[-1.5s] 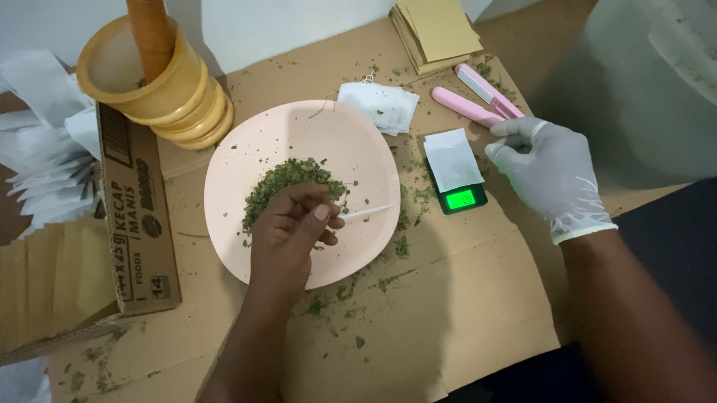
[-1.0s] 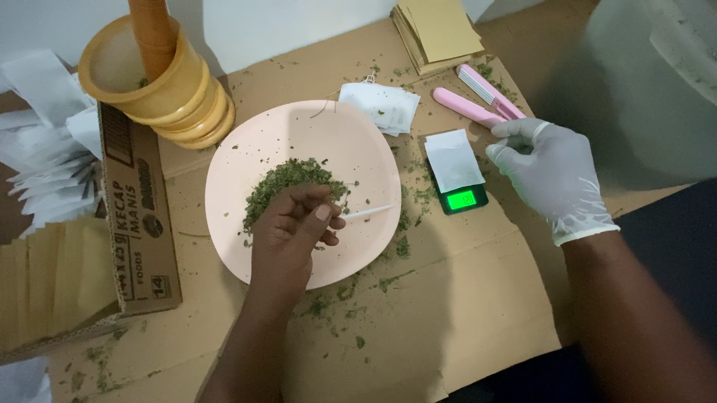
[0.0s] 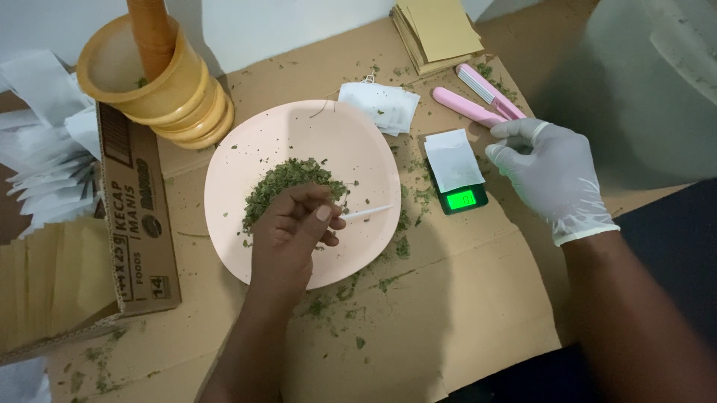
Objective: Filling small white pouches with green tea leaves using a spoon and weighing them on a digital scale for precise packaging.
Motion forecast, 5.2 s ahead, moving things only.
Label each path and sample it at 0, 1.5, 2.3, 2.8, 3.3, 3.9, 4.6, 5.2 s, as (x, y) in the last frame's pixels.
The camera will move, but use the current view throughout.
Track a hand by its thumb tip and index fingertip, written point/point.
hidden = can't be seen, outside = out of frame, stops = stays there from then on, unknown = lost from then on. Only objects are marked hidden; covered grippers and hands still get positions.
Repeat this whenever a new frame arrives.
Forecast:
small white drawstring tea pouch: (453, 160) (448, 162) (412, 160) (328, 203) (271, 182) (286, 190) (311, 206) (318, 191)
white plastic spoon: (347, 216) (347, 216) (339, 219) (352, 217) (326, 222) (353, 149) (344, 187) (356, 178)
left hand: (325, 211)/(327, 194) (321, 208)/(325, 192) (332, 211)/(326, 186) (315, 209)/(316, 194) (247, 187)/(249, 183) (257, 196)/(262, 189) (289, 200)/(297, 188) (302, 213)/(284, 174)
right hand: (492, 147)/(492, 136) (446, 134)/(433, 112) (429, 144)/(409, 116) (344, 177)/(333, 146) (348, 228)/(345, 215) (371, 149)/(367, 138) (360, 184)/(360, 183) (371, 177)/(371, 170)

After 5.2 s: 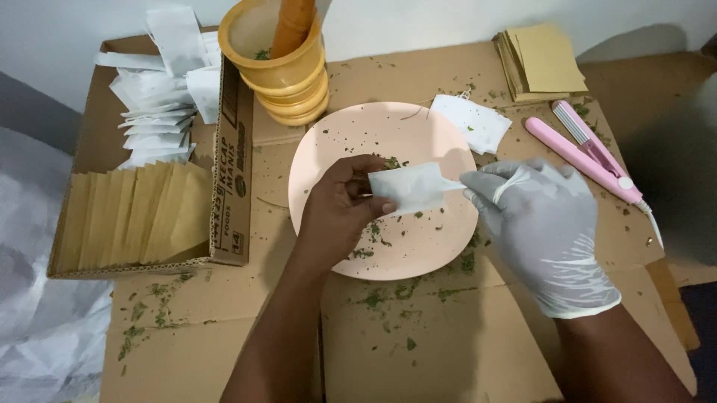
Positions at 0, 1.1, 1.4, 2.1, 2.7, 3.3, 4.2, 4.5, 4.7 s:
small white drawstring tea pouch: (407, 189) (413, 191) (409, 189) (405, 187) (403, 186) (376, 166) (367, 155) (399, 167) (414, 182)
white plastic spoon: (450, 185) (448, 193) (450, 189) (460, 187) (463, 186) (474, 173) (414, 218) stops
left hand: (392, 206)/(381, 166) (393, 203)/(388, 175) (390, 202)/(385, 174) (386, 197)/(381, 170) (382, 195)/(379, 168) (356, 179)/(346, 150) (359, 171)/(357, 165) (394, 186)/(385, 174) (418, 206)/(407, 186)
right hand: (466, 187)/(467, 181) (462, 195)/(457, 188) (469, 192)/(465, 181) (479, 192)/(472, 181) (481, 189)/(476, 180) (496, 178)/(495, 165) (434, 225)/(424, 216) (432, 205)/(433, 174) (434, 199)/(436, 184)

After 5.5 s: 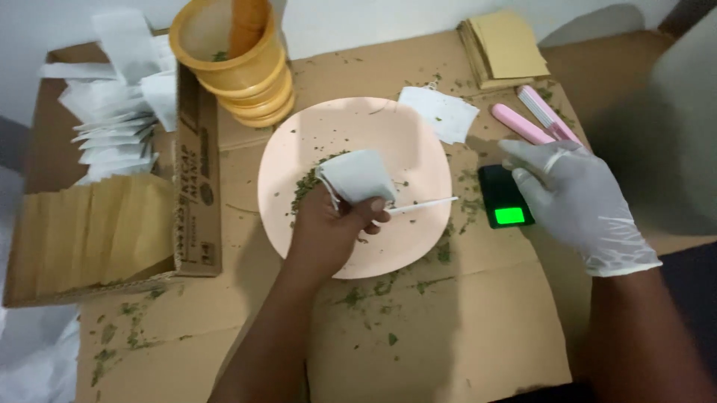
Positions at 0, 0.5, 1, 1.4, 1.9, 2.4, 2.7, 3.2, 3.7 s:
small white drawstring tea pouch: (358, 179) (355, 177) (352, 176) (355, 176) (358, 179) (359, 179) (364, 178) (405, 204) (417, 204)
left hand: (380, 203)/(381, 196) (379, 200)/(372, 192) (377, 201)/(366, 189) (379, 200)/(370, 188) (383, 202)/(369, 186) (383, 203)/(374, 192) (387, 203)/(379, 187) (418, 236)/(413, 218) (423, 241)/(418, 222)
right hand: (524, 173)/(506, 143) (518, 185)/(503, 159) (518, 185)/(503, 156) (518, 185)/(503, 161) (546, 197)/(527, 175) (544, 199)/(526, 186) (545, 195)/(529, 175) (448, 224)/(434, 198) (450, 217)/(437, 206)

